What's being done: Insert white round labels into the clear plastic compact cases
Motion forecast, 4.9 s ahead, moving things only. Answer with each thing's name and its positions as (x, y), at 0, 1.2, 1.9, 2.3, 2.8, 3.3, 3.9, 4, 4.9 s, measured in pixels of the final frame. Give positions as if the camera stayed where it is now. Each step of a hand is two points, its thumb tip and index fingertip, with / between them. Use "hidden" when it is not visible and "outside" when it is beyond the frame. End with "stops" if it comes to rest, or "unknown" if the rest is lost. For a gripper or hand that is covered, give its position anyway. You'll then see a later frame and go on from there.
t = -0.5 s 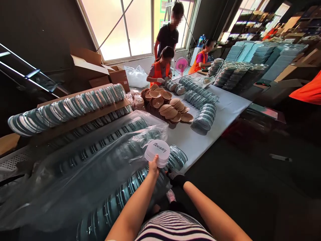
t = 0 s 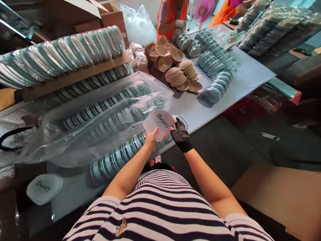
stack of white round labels: (157, 125) (149, 121) (149, 122) (151, 122) (147, 129) (140, 123) (141, 122) (141, 126) (141, 123)
white round label: (161, 122) (161, 139) hidden hidden hidden hidden hidden hidden hidden
white round label: hidden (150, 118) (150, 120) (152, 119) (150, 125) (161, 150) (154, 142) hidden hidden
left hand: (159, 127)/(155, 123) (149, 124)/(148, 122) (149, 124)/(148, 122) (150, 124)/(148, 121) (148, 130)/(145, 127) (140, 126)/(136, 123) stops
right hand: (171, 127)/(172, 118) (165, 143)/(168, 141) (161, 141)/(162, 142) (158, 141)/(159, 145) (155, 129)/(156, 121) (169, 155)/(168, 155) (156, 151)/(158, 149) (156, 148)/(158, 148) (155, 125)/(156, 120)

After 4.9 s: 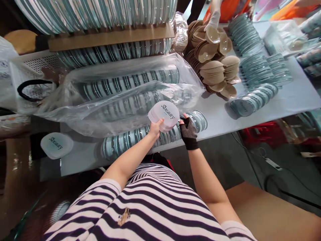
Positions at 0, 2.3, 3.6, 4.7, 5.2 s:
stack of white round labels: (164, 115) (153, 121) (136, 119) (139, 120) (143, 125)
white round label: hidden hidden hidden (140, 117) (145, 121)
left hand: (164, 119)/(160, 113) (155, 124)/(154, 122) (135, 124)/(132, 119) (136, 125)/(136, 121) (142, 126)/(141, 123)

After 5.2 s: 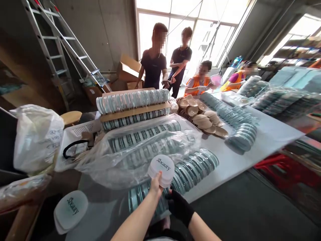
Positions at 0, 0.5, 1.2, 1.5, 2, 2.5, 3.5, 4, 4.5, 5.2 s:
stack of white round labels: (161, 170) (160, 166) (154, 164) (149, 165) (150, 167) (150, 166) (140, 171) (140, 170) (139, 172) (140, 174)
white round label: (163, 165) (162, 163) (184, 179) (171, 219) (164, 205) hidden hidden hidden hidden hidden
white round label: hidden hidden (156, 162) (151, 162) (152, 163) (153, 163) (165, 227) (152, 208) hidden hidden
left hand: (161, 171)/(159, 168) (162, 170)/(158, 165) (156, 167)/(152, 164) (150, 167)/(146, 164) (151, 168)/(148, 165) (152, 168)/(149, 165) (143, 171)/(139, 168) (142, 172)/(140, 169) (141, 173)/(138, 169) (143, 176)/(140, 174)
right hand: (171, 187)/(164, 197) (181, 165)/(180, 161) (186, 185)/(187, 183) (178, 225)/(178, 218) (166, 206)/(169, 204) unknown

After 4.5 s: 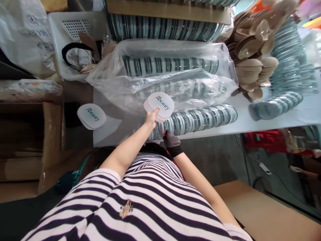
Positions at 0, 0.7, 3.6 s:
stack of white round labels: (159, 106) (161, 109) (142, 128)
right hand: (164, 135)/(165, 134) (179, 113)/(179, 108) (237, 112)/(239, 108)

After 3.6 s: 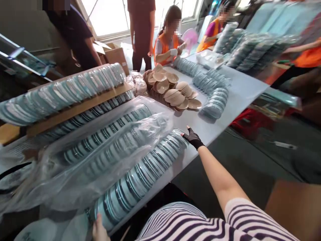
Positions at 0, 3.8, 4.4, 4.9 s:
row of clear teal-rimmed cases: (141, 177) (62, 49) (75, 71) (52, 61)

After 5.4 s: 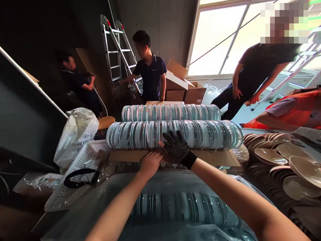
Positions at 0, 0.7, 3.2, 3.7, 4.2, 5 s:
row of clear teal-rimmed cases: (174, 135) (173, 124) (166, 127) stops
row of clear teal-rimmed cases: hidden hidden (176, 239) hidden outside outside
left hand: (158, 160)/(165, 154) (154, 161)/(165, 155) outside outside outside outside
right hand: (164, 149)/(158, 142) (163, 132)/(157, 128) unknown

